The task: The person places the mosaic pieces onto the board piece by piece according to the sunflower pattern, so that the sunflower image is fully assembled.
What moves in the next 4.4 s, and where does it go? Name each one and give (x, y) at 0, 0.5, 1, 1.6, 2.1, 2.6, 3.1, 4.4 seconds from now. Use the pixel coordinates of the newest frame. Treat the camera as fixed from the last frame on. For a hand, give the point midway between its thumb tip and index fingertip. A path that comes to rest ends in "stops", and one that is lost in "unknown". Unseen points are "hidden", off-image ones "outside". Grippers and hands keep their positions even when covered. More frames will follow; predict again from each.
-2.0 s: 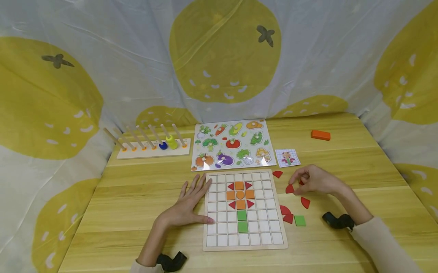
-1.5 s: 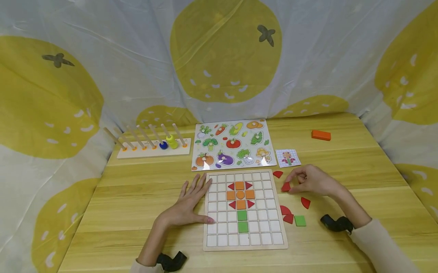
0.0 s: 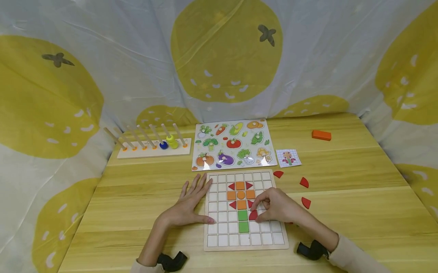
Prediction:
red quarter-circle tile: (279, 174) (279, 174) (279, 174) (281, 175) (283, 179) (281, 179) (264, 211) (263, 216)
right hand: (249, 218) (254, 209) (278, 175) (277, 178) (279, 181) (276, 183) (258, 212) (256, 216)

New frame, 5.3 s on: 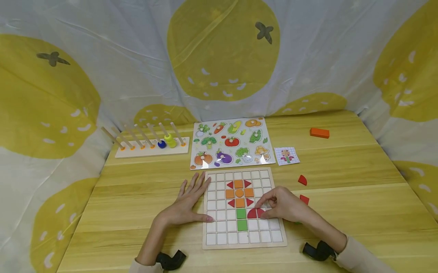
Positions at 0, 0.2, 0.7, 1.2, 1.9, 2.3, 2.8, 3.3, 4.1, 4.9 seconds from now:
red quarter-circle tile: (284, 208) (284, 208) (284, 208) (283, 203) (287, 194) (289, 197) (287, 195) (287, 196) (253, 224) (251, 224)
right hand: (254, 214) (257, 210) (282, 199) (277, 203) (282, 198) (287, 199) (284, 198) (282, 199) (246, 226) (247, 225)

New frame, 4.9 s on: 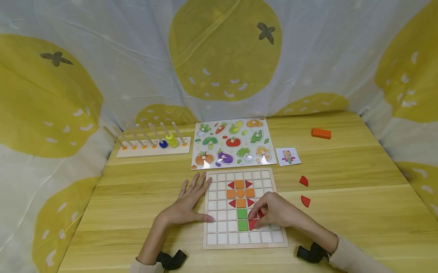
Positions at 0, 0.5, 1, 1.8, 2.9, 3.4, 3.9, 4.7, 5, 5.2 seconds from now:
green square tile: (300, 219) (300, 219) (296, 207) (264, 221) (244, 238) stops
right hand: (247, 225) (280, 210) (291, 212) (263, 223) (237, 241) (237, 241) (260, 208) (297, 182) (293, 181) (292, 181)

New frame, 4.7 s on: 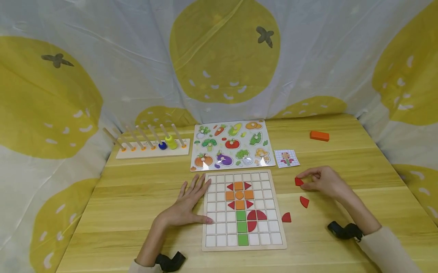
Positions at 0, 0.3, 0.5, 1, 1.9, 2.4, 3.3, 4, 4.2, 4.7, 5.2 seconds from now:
red quarter-circle tile: (299, 182) (297, 182) (296, 181) (273, 185) (231, 216) stops
right hand: (295, 183) (291, 183) (291, 182) (267, 188) (225, 219) (226, 215) (226, 217) (225, 218) (224, 217) (251, 203) (299, 200)

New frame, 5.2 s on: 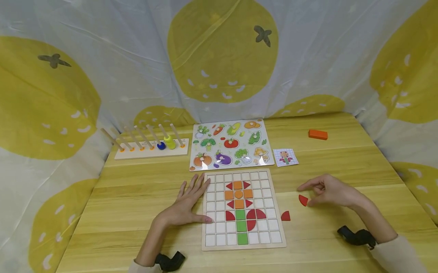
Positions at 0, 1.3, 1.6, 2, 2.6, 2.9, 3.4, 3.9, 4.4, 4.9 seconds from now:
red quarter-circle tile: (303, 200) (294, 193) (291, 191) (254, 197) (221, 217) stops
right hand: (298, 198) (293, 195) (288, 193) (252, 199) (218, 219) (217, 219) (218, 219) (217, 218) (236, 203) (281, 213)

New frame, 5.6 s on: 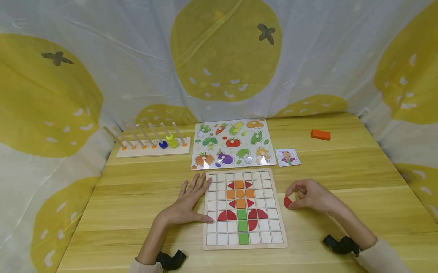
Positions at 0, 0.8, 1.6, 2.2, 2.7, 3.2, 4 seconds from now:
red quarter-circle tile: (287, 202) (285, 201) (287, 200) (287, 199) (287, 199) (257, 205) (231, 225)
right hand: (284, 203) (280, 204) (283, 201) (286, 201) (285, 201) (257, 209) (229, 228)

